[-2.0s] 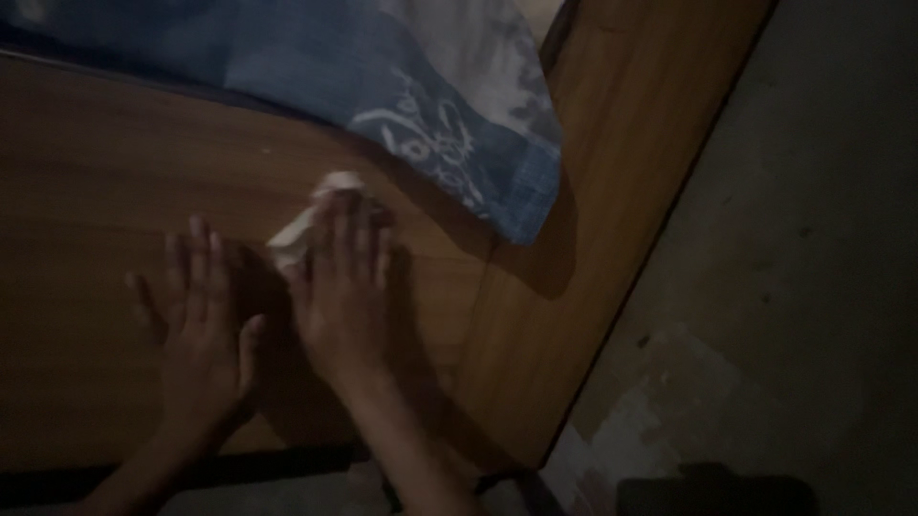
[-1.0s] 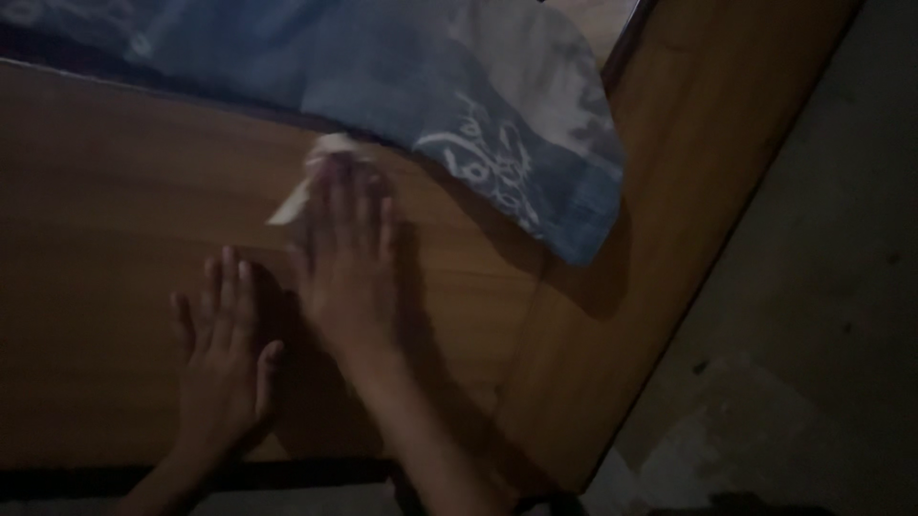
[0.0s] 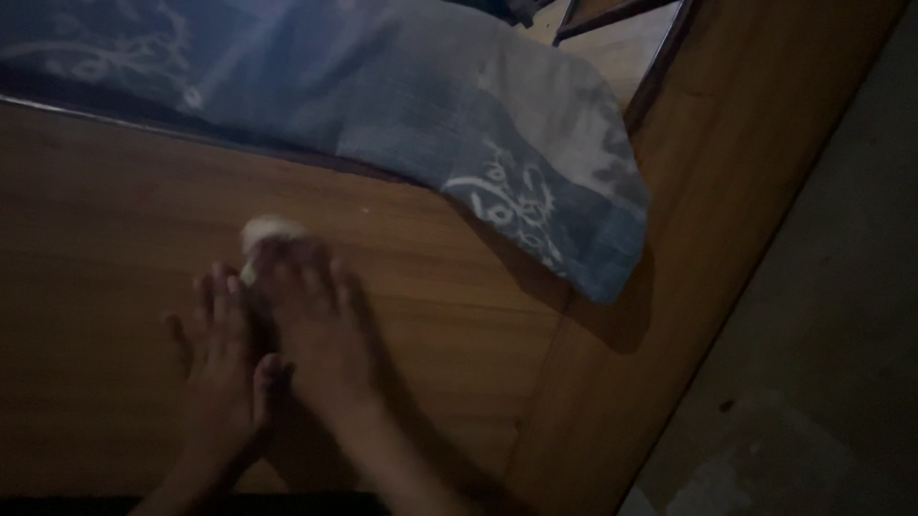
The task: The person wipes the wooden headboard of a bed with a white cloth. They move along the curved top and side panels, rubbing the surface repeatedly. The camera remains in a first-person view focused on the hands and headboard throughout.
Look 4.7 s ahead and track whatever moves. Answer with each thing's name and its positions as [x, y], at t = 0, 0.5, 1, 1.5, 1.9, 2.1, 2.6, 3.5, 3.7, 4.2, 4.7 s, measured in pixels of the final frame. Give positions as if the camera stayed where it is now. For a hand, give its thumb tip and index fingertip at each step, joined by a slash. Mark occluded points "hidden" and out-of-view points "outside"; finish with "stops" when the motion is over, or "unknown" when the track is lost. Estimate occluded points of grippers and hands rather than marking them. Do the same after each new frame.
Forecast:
small white cloth: [270, 244] [292, 262] [237, 223] [262, 354] [377, 202] [327, 215] [248, 347] [286, 178] [193, 265] [165, 352] [261, 255]
left hand: [272, 349]/[229, 283] [249, 350]/[226, 288] [244, 348]/[209, 285] [249, 358]/[215, 296] [267, 363]/[237, 300] [271, 365]/[237, 301] [268, 425]/[230, 361] [207, 415]/[152, 353] [186, 402]/[130, 343] [208, 426]/[157, 369] [201, 426]/[162, 365]
right hand: [274, 326]/[266, 261] [275, 342]/[286, 264] [247, 271]/[238, 218] [302, 412]/[303, 395] [340, 267]/[376, 200] [322, 285]/[330, 215] [265, 429]/[252, 371] [281, 253]/[282, 169] [213, 328]/[191, 259] [224, 422]/[196, 368] [277, 327]/[269, 264]

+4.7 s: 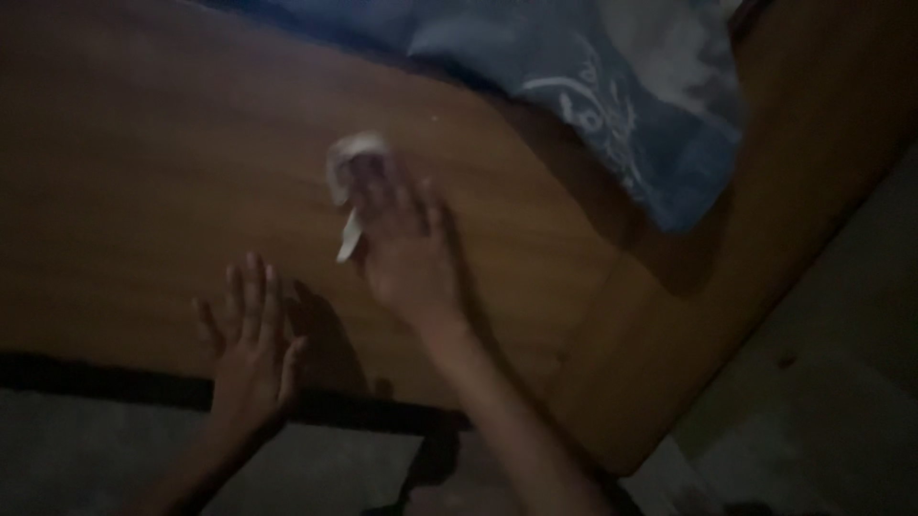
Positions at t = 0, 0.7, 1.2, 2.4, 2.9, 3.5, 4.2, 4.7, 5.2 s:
small white cloth: [353, 172] [320, 250] [307, 254] [262, 343] [294, 363] [470, 355] [527, 313] [407, 252] [396, 225]
left hand: [299, 326]/[267, 268] [303, 319]/[277, 248] [259, 353]/[237, 280] [249, 346]/[213, 282] [247, 365]/[226, 304] [306, 377]/[287, 309] [312, 349]/[300, 280] [312, 324]/[298, 254] [309, 318]/[295, 249]
right hand: [364, 246]/[360, 182] [345, 322]/[326, 269] [338, 307]/[322, 256] [302, 398]/[318, 365] [348, 399]/[339, 369] [464, 398]/[472, 357] [487, 317]/[549, 308] [374, 299]/[408, 251] [394, 278]/[402, 227]

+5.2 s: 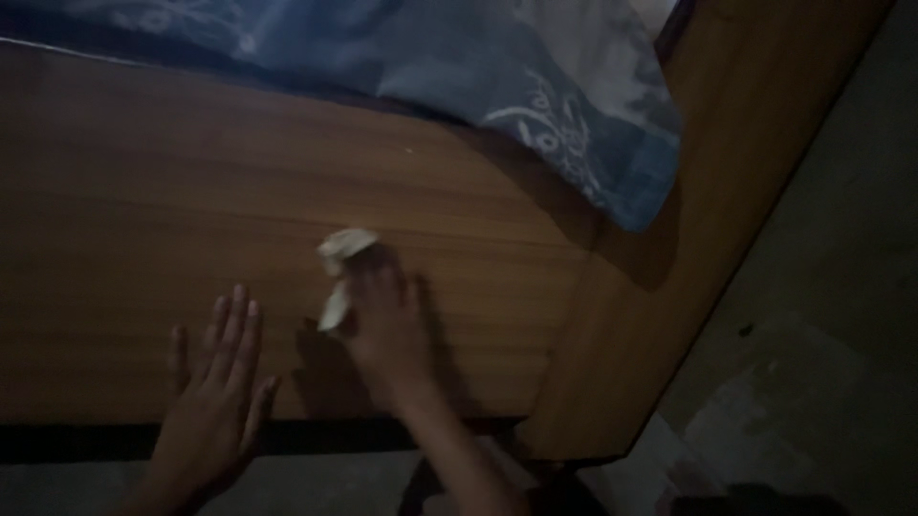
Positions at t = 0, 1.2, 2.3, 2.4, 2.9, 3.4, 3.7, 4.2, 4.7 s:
small white cloth: [344, 264] [181, 212] [270, 228] [276, 225] [291, 224] [309, 231] [321, 234] [308, 253] [321, 271]
left hand: [275, 374]/[250, 305] [231, 332]/[190, 270] [212, 239]/[227, 255] [228, 233]/[244, 244] [272, 231]/[282, 234] [299, 235]/[298, 240] [273, 226]/[273, 237] [218, 231]/[241, 232] [302, 258]/[311, 268]
right hand: [349, 317]/[351, 265] [224, 284]/[196, 227] [277, 198]/[281, 211] [276, 195]/[283, 208] [301, 199]/[310, 211] [316, 208]/[325, 219] [312, 213]/[326, 216] [303, 237]/[303, 240] [308, 234]/[318, 236]

